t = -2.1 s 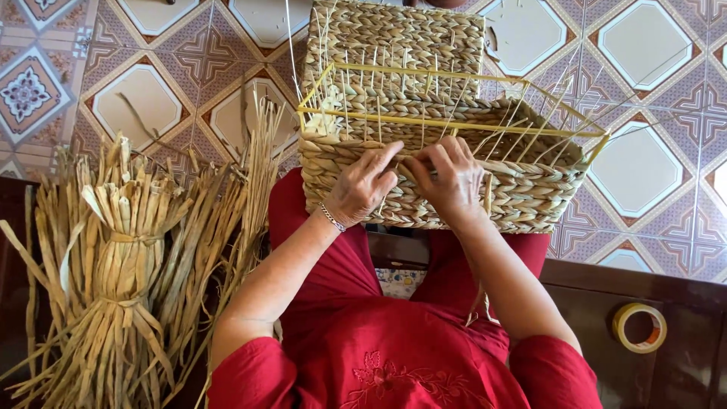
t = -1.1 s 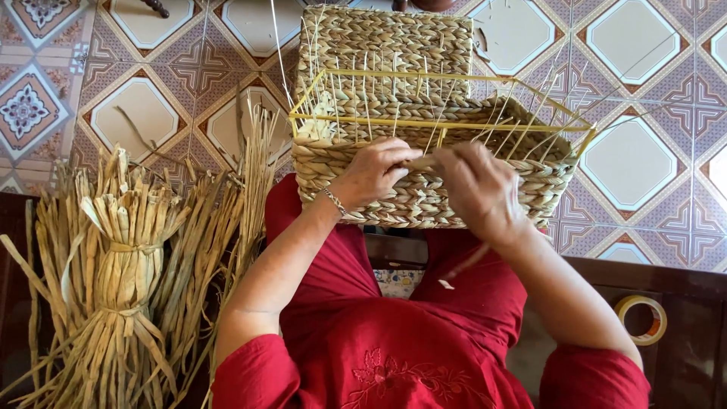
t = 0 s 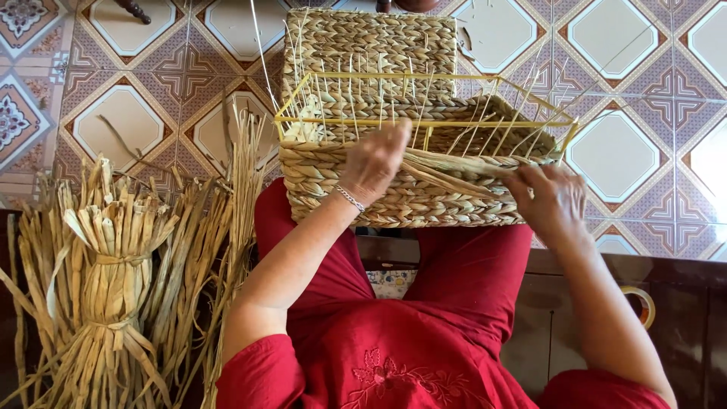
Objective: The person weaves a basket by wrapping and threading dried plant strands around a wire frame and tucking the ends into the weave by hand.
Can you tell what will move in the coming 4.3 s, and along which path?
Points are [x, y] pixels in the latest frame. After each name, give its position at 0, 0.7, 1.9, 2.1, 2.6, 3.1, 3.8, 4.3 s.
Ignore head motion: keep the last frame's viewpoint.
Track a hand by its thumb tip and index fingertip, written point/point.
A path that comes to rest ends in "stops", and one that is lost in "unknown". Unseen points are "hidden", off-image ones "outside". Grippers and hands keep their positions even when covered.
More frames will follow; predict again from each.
dried plant strand: [460, 182] [440, 191] [450, 162] [455, 159] [436, 77] [399, 117] [406, 135] [433, 140]
dried plant strand: [466, 162] [427, 161] [439, 178] hidden hidden hidden [439, 178] [430, 171]
left hand: [400, 133]/[405, 122] [414, 181]/[408, 167] [416, 143]/[422, 141] [411, 163]/[420, 150] [409, 143]/[409, 132] [410, 168]/[407, 167] [418, 138]/[415, 134] [420, 140]/[418, 146]
right hand: [503, 179]/[518, 168] [442, 152]/[445, 158] [452, 189]/[459, 179] [482, 143]/[486, 154] [430, 144]/[435, 150] [429, 145]/[427, 146] [449, 128]/[450, 128] [438, 153]/[442, 152]

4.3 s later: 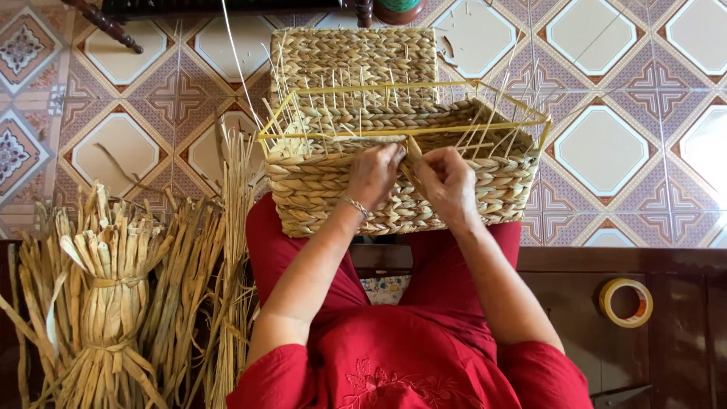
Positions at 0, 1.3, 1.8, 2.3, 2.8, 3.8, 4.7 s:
dried plant strand: [413, 150] [466, 175] [471, 182] [437, 169] [443, 203] [463, 165] [481, 210]
dried plant strand: [413, 180] [449, 217] [431, 194] [463, 201] [450, 157] hidden [476, 163]
left hand: [403, 150]/[401, 156] [415, 150]/[402, 155] [428, 157]/[429, 156] [428, 183]/[416, 173] [414, 167]/[422, 164] [426, 164]/[445, 156] [430, 168]/[431, 160]
right hand: [419, 162]/[423, 161] [514, 183]/[504, 181] [434, 204]/[439, 185] [461, 159]/[465, 170] [436, 158]/[463, 159] [495, 162]/[492, 162] [448, 166]/[471, 165]

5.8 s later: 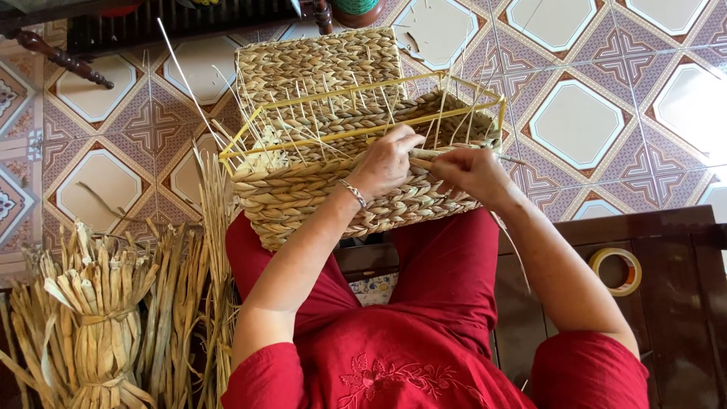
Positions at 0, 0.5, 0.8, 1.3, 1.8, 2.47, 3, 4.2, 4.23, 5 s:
woven basket with yellow wire frame: [363, 162] [362, 163] [363, 166] [362, 162] [359, 164] [337, 166] [334, 164] [329, 160] [329, 160] [317, 179]
dried plant strand: [437, 167] [510, 152] [456, 170] [509, 156] [447, 146] [439, 147] [427, 159] [414, 157] [415, 157] hidden
dried plant strand: [449, 152] hidden hidden hidden [426, 177] [426, 177] [426, 177] [413, 174] [413, 174] hidden
left hand: [404, 152]/[422, 140] [429, 172]/[424, 158] [428, 159]/[424, 150] [414, 147]/[410, 149] [360, 161]/[350, 143] [200, 169]/[201, 164] [249, 147]/[227, 133] [399, 155]/[394, 149] [397, 154]/[392, 151] [367, 169]/[358, 149]
right hand: [439, 170]/[435, 166] [434, 150]/[441, 150] [433, 151]/[433, 146] [423, 149]/[443, 149] [472, 144]/[495, 148] [473, 143]/[487, 152] [460, 158]/[478, 156] [430, 159]/[436, 157] [430, 160]/[437, 158] [399, 181]/[389, 171]

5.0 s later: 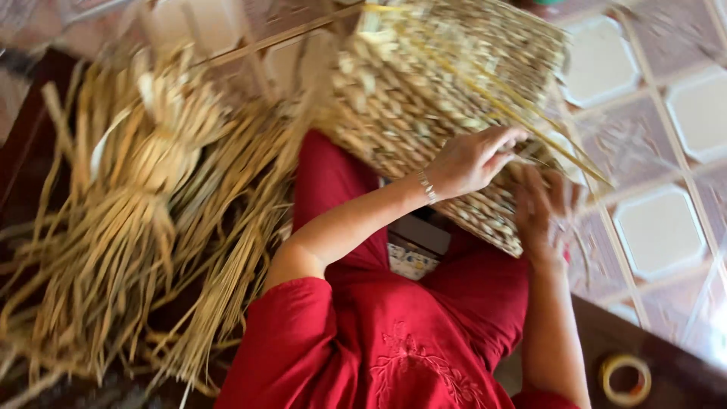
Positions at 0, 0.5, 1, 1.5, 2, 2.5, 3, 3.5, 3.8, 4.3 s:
woven basket with yellow wire frame: [449, 136] [441, 135] [459, 134] [456, 130] [473, 130] [494, 123] [483, 120] [471, 123] stops
long dried plant strand: hidden hidden [329, 125] [533, 199] [715, 377] [645, 291] [658, 282] [658, 295] [657, 328] [559, 252]
left hand: [510, 155]/[521, 131] [246, 161]/[242, 152] [306, 140]/[310, 134] [478, 196]/[483, 185] [535, 155]/[545, 145] [539, 163]/[557, 143] [553, 136]/[556, 138] [544, 152]/[552, 156] [538, 184]/[541, 170] [548, 159]/[551, 156]
right hand: [523, 184]/[524, 169] [522, 171]/[526, 165] [527, 190]/[536, 172] [591, 202]/[570, 194] outside [559, 169]/[571, 169] [572, 169]/[581, 166] [580, 191]/[595, 189] [610, 174]/[610, 183] [574, 173]/[586, 188]

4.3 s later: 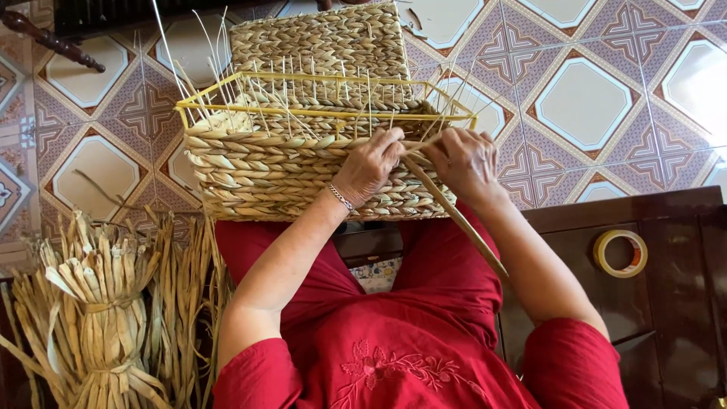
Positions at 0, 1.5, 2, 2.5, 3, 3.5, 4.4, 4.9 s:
long dried plant strand: [454, 214] [583, 159] [581, 194] [547, 210] [551, 232] [483, 222] [474, 203] [474, 196]
left hand: [398, 143]/[399, 139] [428, 152]/[422, 144] [415, 144]/[413, 148] [422, 133]/[419, 136] [418, 169]/[439, 144] [436, 145]/[435, 142] [445, 126]/[445, 111] [402, 172]/[393, 143]
right hand: [425, 142]/[444, 148] [469, 139]/[470, 141] [436, 144]/[452, 142] [442, 187]/[454, 170] [448, 165]/[447, 153] [452, 147]/[464, 143] [461, 148]/[470, 152] [463, 142]/[473, 145]

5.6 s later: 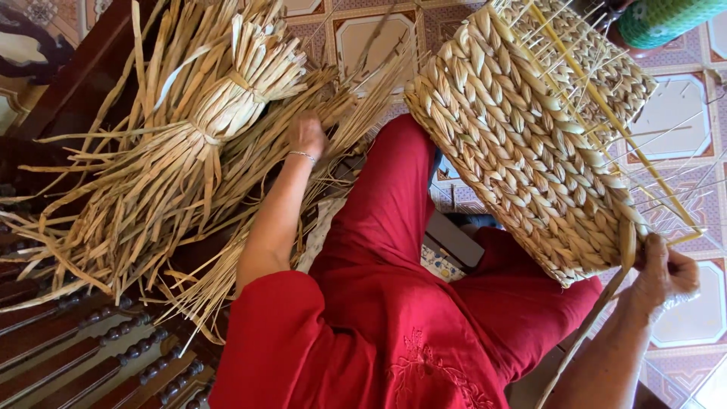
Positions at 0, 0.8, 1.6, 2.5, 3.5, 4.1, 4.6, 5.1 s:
woven basket with yellow wire frame: [534, 153] [556, 152] [569, 157] [575, 159] [557, 155] [559, 157] [554, 150] [542, 146]
long dried plant strand: [602, 301] [610, 312] [626, 349] [718, 355] [656, 279] [648, 315] [640, 302] [659, 289]
long dried plant strand: [324, 111] [549, 204] outside [681, 275] outside outside outside outside
left hand: [311, 128]/[313, 125] [524, 206]/[521, 197] [645, 229]/[666, 232] [640, 236]/[644, 242] [646, 236]/[663, 248] [669, 244]/[673, 239] [667, 227]/[670, 233] [668, 236]/[672, 236]
right hand: [654, 242]/[657, 251] [668, 253]/[695, 261] outside [658, 241]/[673, 259] outside [706, 276]/[694, 276] [667, 258]/[672, 268] [669, 302]/[675, 295]

